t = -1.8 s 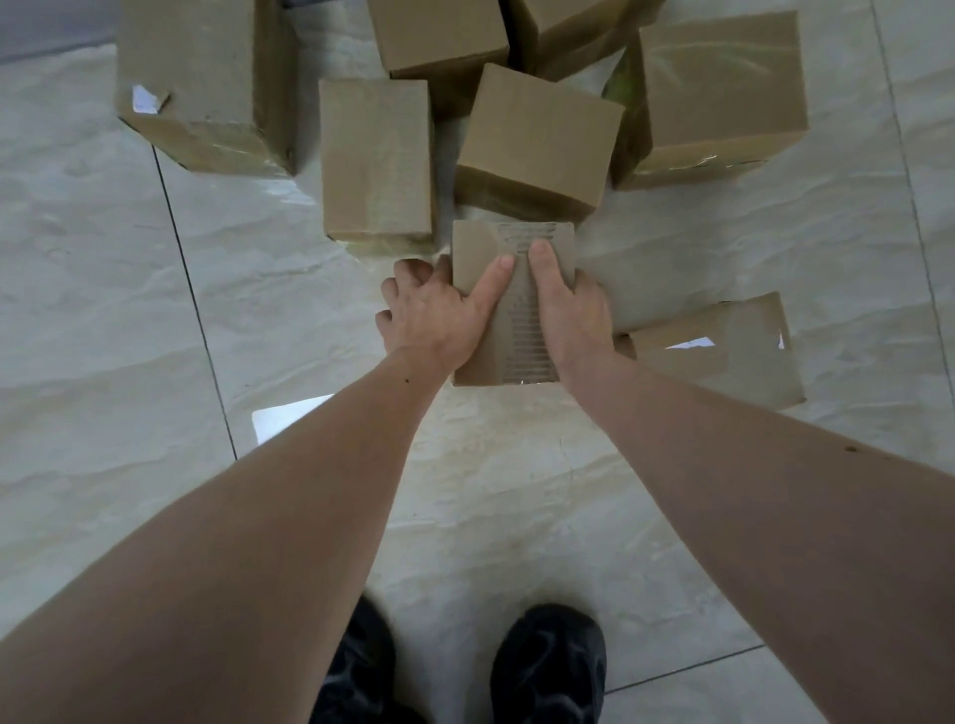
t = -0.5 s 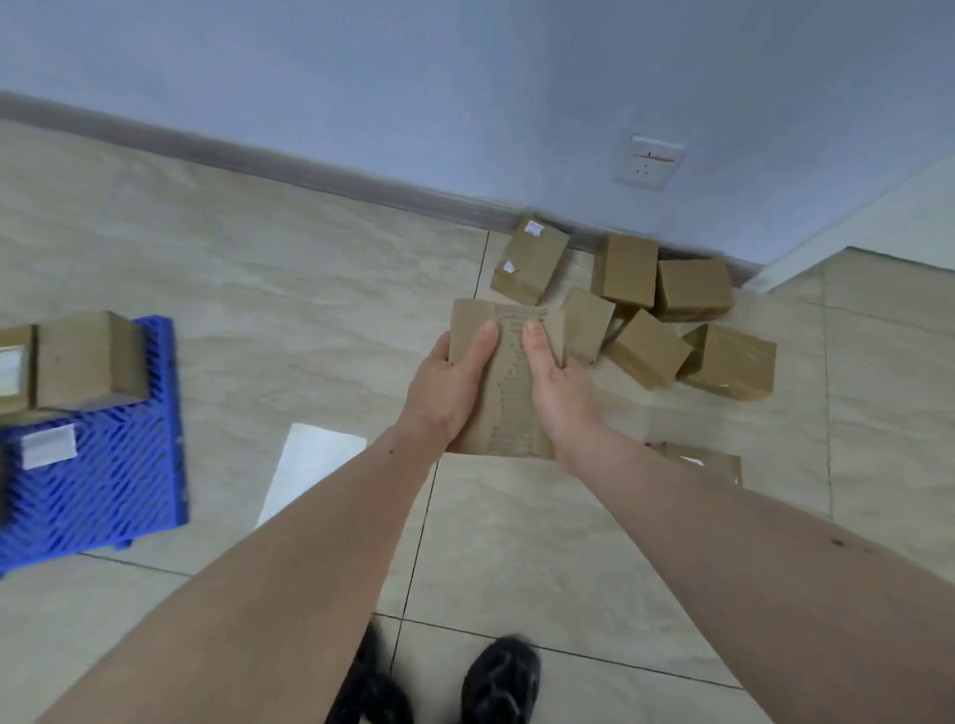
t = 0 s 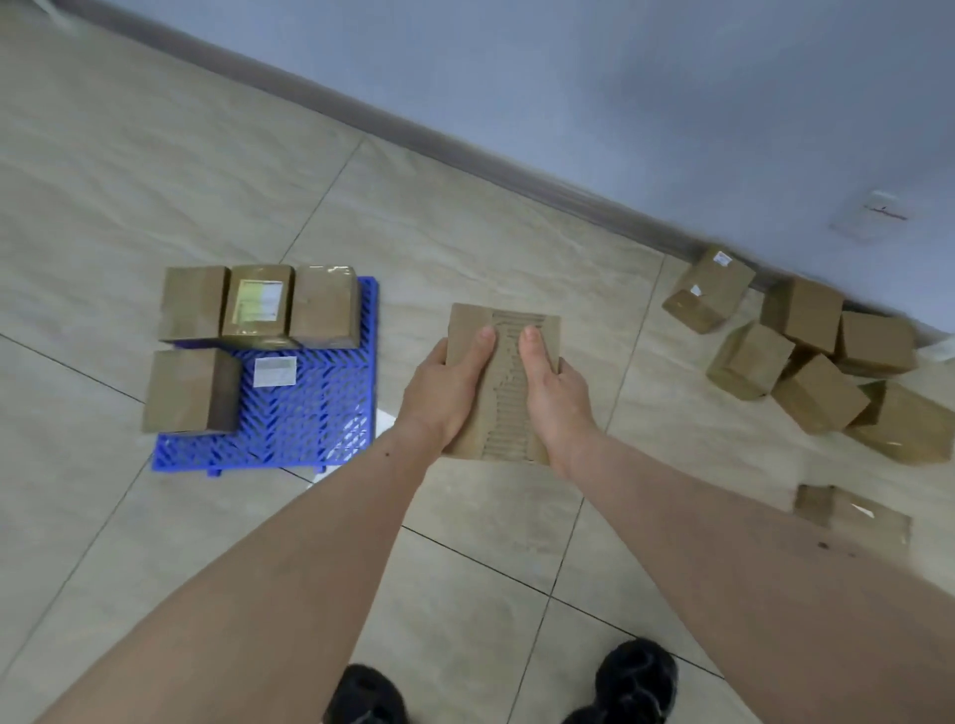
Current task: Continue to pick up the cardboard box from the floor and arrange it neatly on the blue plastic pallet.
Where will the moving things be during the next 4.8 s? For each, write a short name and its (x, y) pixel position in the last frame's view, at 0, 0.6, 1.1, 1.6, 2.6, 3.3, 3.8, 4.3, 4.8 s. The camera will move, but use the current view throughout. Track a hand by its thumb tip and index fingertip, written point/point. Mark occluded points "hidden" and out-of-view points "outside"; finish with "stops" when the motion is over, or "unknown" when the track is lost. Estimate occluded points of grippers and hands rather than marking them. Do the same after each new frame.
cardboard box with ribbed taped strip: (503, 382) (271, 352) (238, 378) (254, 386) stops
left hand: (495, 325)/(492, 352) (244, 301)/(258, 342) (214, 332)/(194, 354) (242, 362)/(209, 358) (246, 311)/(229, 297) (515, 389)/(494, 368) (798, 510)/(750, 479) outside/(922, 452) outside/(954, 477)
right hand: (521, 326)/(505, 362) (280, 301)/(291, 340) (238, 332)/(252, 360) (253, 351)/(273, 371) (296, 336)/(333, 347) (560, 439)/(604, 435) (843, 579)/(879, 577) outside outside

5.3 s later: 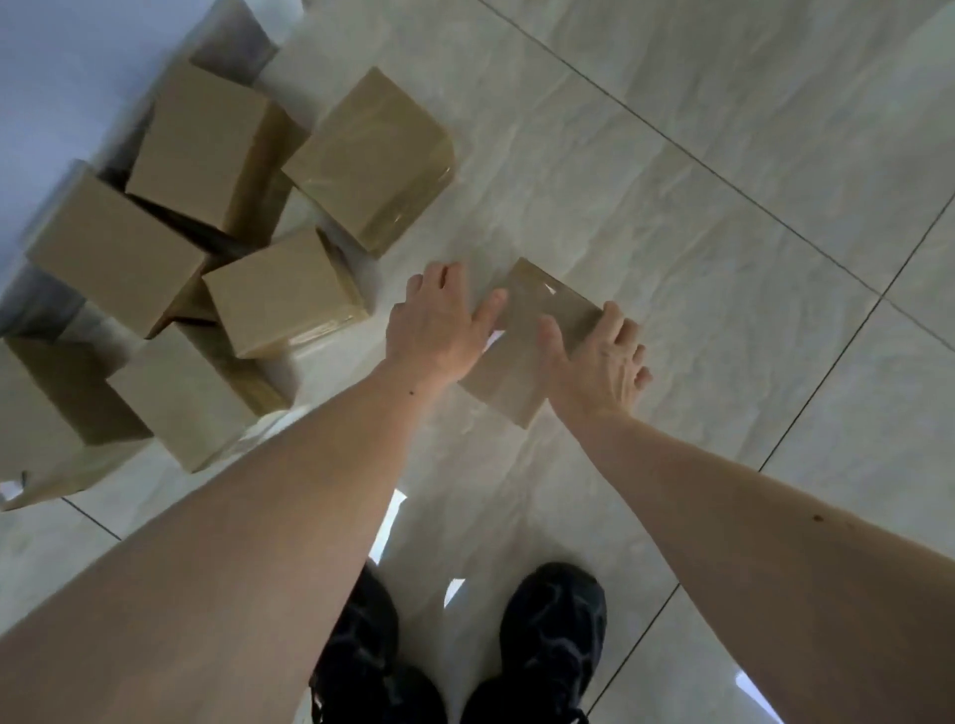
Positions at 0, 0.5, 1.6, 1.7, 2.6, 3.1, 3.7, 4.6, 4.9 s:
taped cardboard box with white label scrap: (525, 340) (525, 339) (15, 156) outside hidden outside outside outside outside
left hand: (497, 289)/(459, 272) (510, 274)/(498, 287) unknown
right hand: (546, 316)/(605, 305) (557, 301)/(573, 321) outside/(25, 48) unknown

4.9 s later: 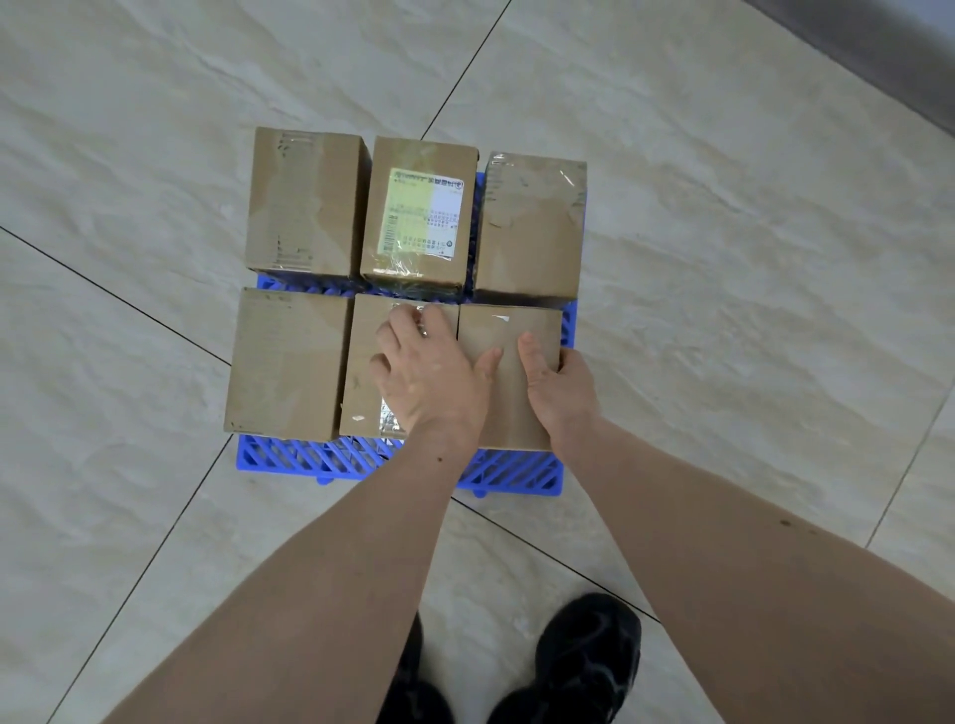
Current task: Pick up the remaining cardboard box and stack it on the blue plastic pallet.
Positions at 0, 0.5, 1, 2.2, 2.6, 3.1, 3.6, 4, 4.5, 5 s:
taped cardboard box with white label scrap: (509, 376) (499, 395) stops
left hand: (495, 341)/(432, 318) (581, 231)/(519, 217) outside outside outside outside outside outside outside unknown
right hand: (523, 329)/(532, 354) (634, 295)/(675, 302) outside outside outside outside outside outside outside unknown

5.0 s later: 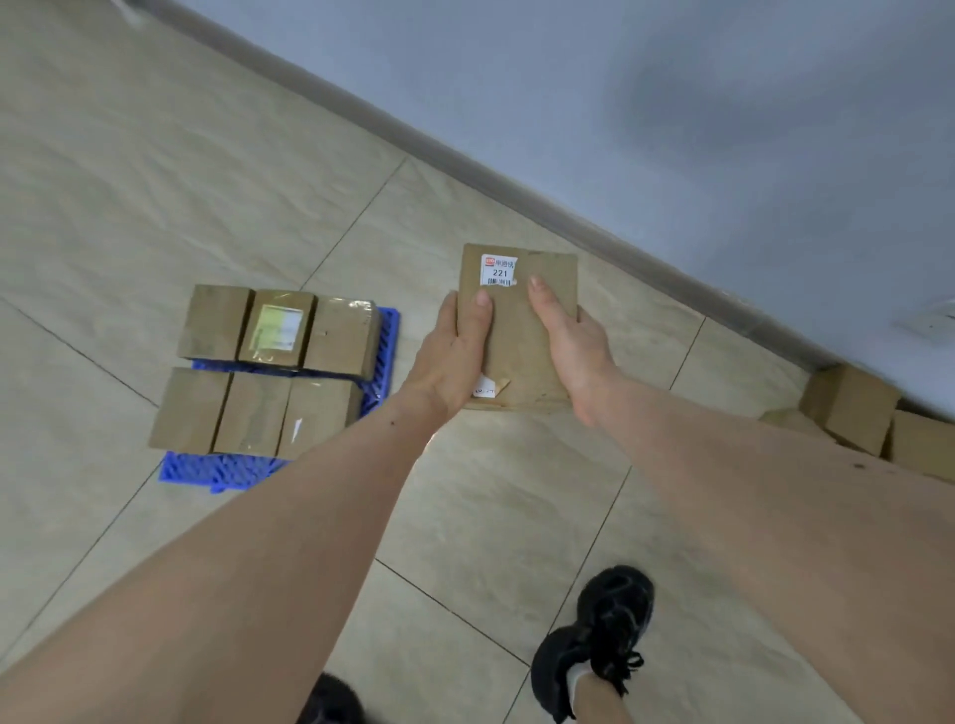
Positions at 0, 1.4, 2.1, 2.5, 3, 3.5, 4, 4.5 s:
cardboard box with 221 sticker: (516, 327) (130, 273) (185, 302) (191, 303) (184, 283) (184, 283) (184, 283) hidden
left hand: (490, 283)/(475, 286) (105, 250)/(126, 281) (182, 294)/(182, 299) (187, 295)/(186, 303) (136, 242)/(129, 238) (222, 219)/(240, 199) (521, 370)/(507, 327) (782, 394)/(738, 353)
right hand: (527, 277)/(523, 302) (122, 235)/(162, 271) (180, 273)/(214, 293) (192, 275)/(220, 295) (170, 234)/(233, 232) (289, 228)/(368, 239) (603, 420)/(678, 434) (869, 453)/(907, 483)

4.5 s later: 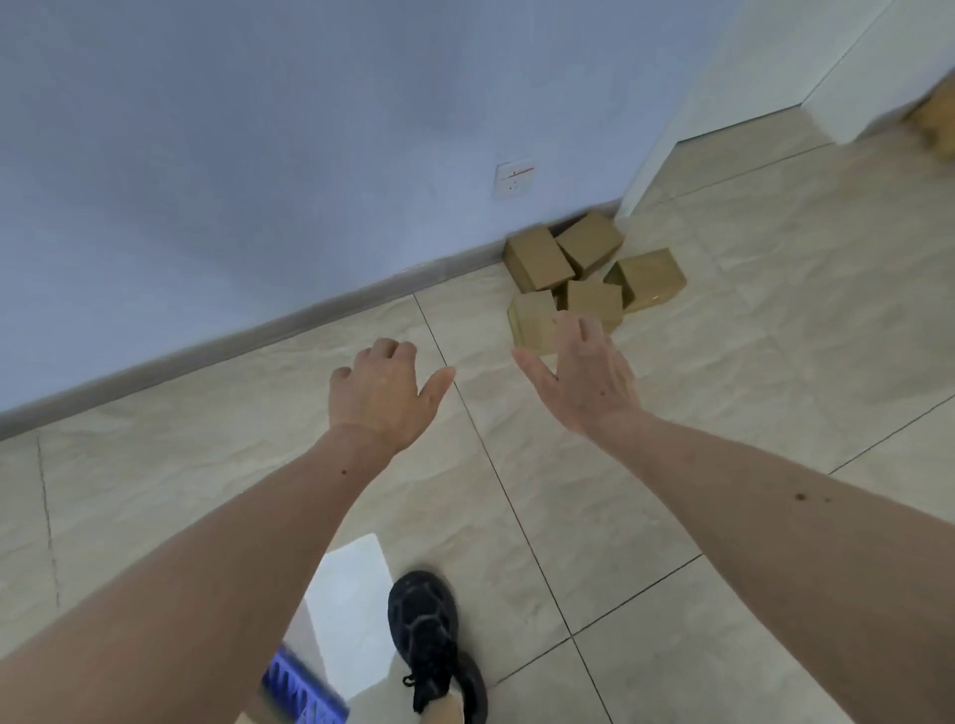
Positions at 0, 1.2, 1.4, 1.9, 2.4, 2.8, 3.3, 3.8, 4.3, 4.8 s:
small plain cardboard box: (595, 303) (595, 303) (595, 303) (590, 315) (595, 322) (595, 317) (604, 290) (564, 247) (478, 292) (297, 574)
left hand: (446, 366)/(408, 357) (535, 303)/(506, 299) (531, 306)/(501, 300) (579, 300)/(563, 304) (590, 308)/(570, 323) (586, 302)/(558, 309) (600, 259)/(566, 274) (551, 221)/(538, 249) (453, 261)/(444, 306) (233, 573)/(268, 564)
right hand: (519, 348)/(555, 335) (540, 301)/(552, 285) (543, 299)/(558, 280) (586, 301)/(605, 296) (605, 294)/(612, 304) (606, 284)/(600, 311) (610, 263)/(595, 285) (566, 203)/(551, 239) (461, 253)/(467, 293) (262, 509)/(292, 541)

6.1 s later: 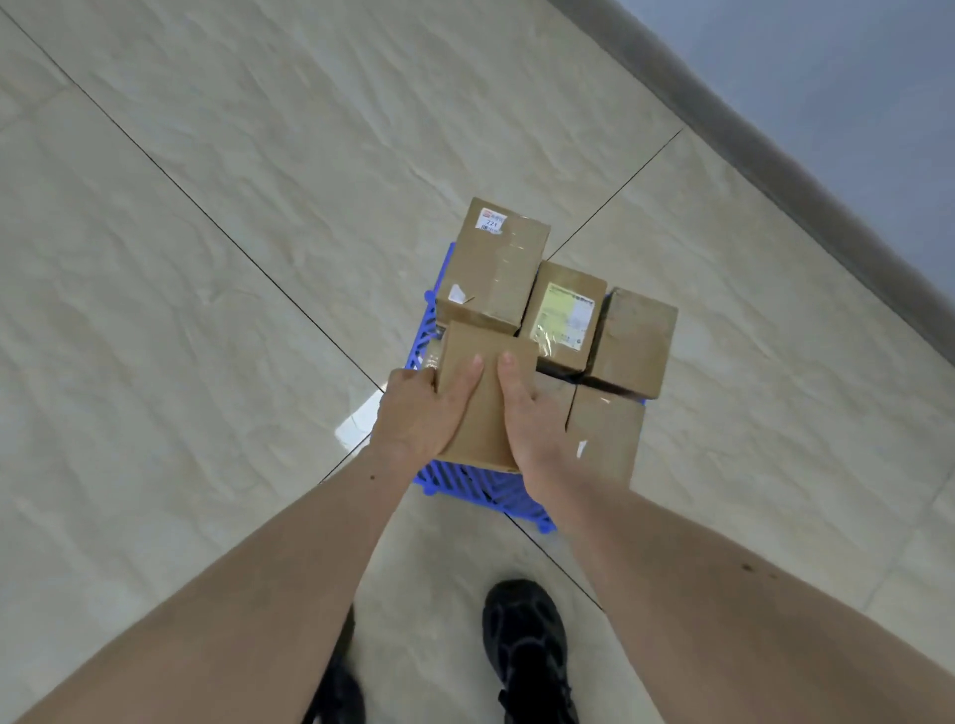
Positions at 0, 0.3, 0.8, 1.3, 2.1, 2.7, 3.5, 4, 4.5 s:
small plain cardboard box: (485, 397) (459, 384) (445, 388) (446, 385) (563, 411) hidden hidden hidden hidden
left hand: (487, 347)/(456, 398) (464, 342)/(451, 384) (447, 356)/(435, 380) (451, 350)/(411, 358) (867, 400)/(768, 341) outside outside outside outside
right hand: (499, 342)/(489, 375) (481, 343)/(478, 374) (458, 342)/(460, 374) (491, 339)/(490, 379) outside outside outside outside outside

